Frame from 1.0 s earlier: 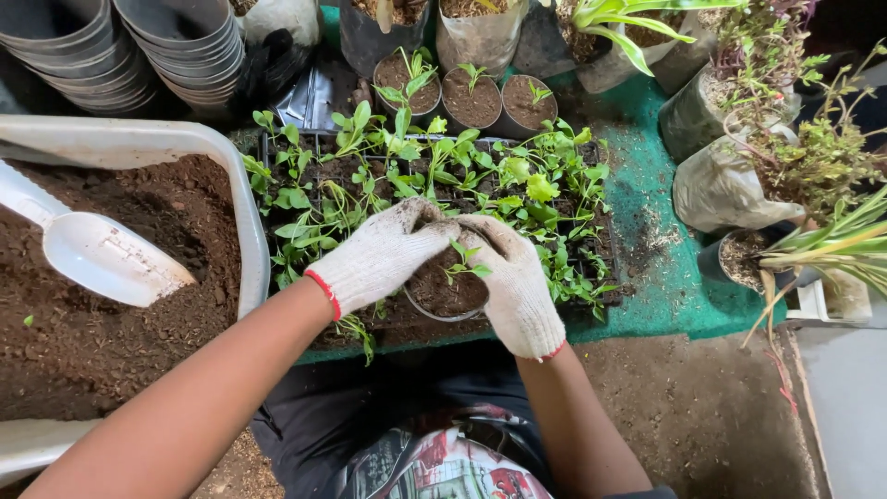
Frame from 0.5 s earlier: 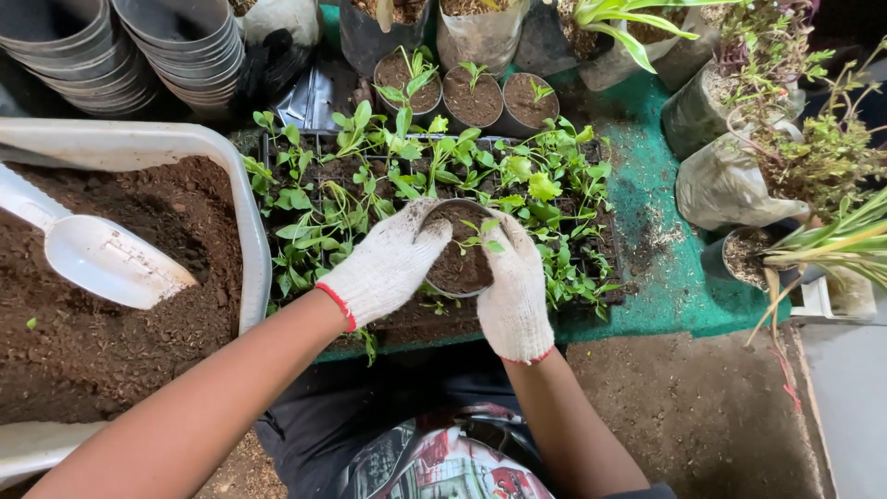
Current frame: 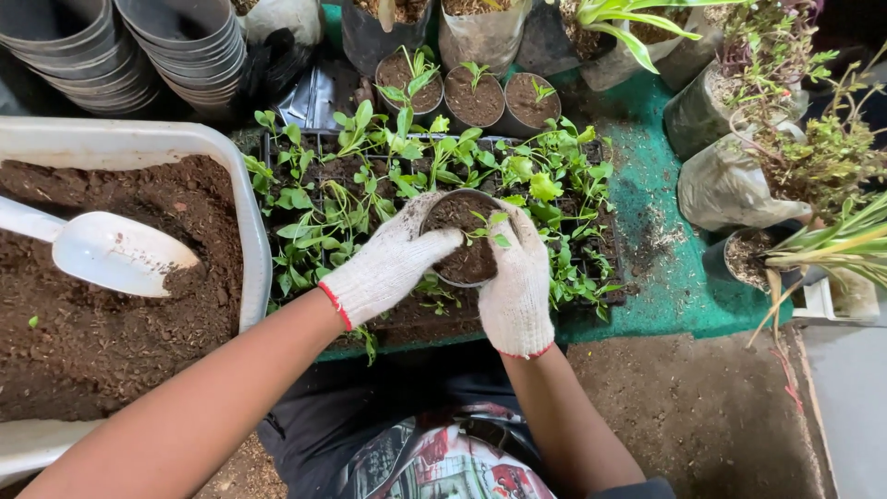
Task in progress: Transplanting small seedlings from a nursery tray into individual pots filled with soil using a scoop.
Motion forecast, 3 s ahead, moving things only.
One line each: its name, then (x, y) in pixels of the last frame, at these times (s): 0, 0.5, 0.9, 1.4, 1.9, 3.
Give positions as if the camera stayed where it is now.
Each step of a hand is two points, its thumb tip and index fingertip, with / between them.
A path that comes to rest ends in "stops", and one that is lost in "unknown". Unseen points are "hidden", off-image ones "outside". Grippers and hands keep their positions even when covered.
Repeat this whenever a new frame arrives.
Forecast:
small black pot with soil and seedling: (464, 240) (466, 239) (467, 231) (462, 231) (467, 234) (453, 256)
left hand: (472, 231)/(463, 198) (485, 240)/(461, 191) (458, 215)/(457, 186) (461, 210)/(453, 186) (482, 235)/(470, 187) (449, 225)/(443, 230)
right hand: (492, 218)/(482, 198) (478, 217)/(475, 191) (477, 202)/(482, 178) (449, 228)/(479, 177) (469, 236)/(485, 184) (461, 225)/(452, 198)

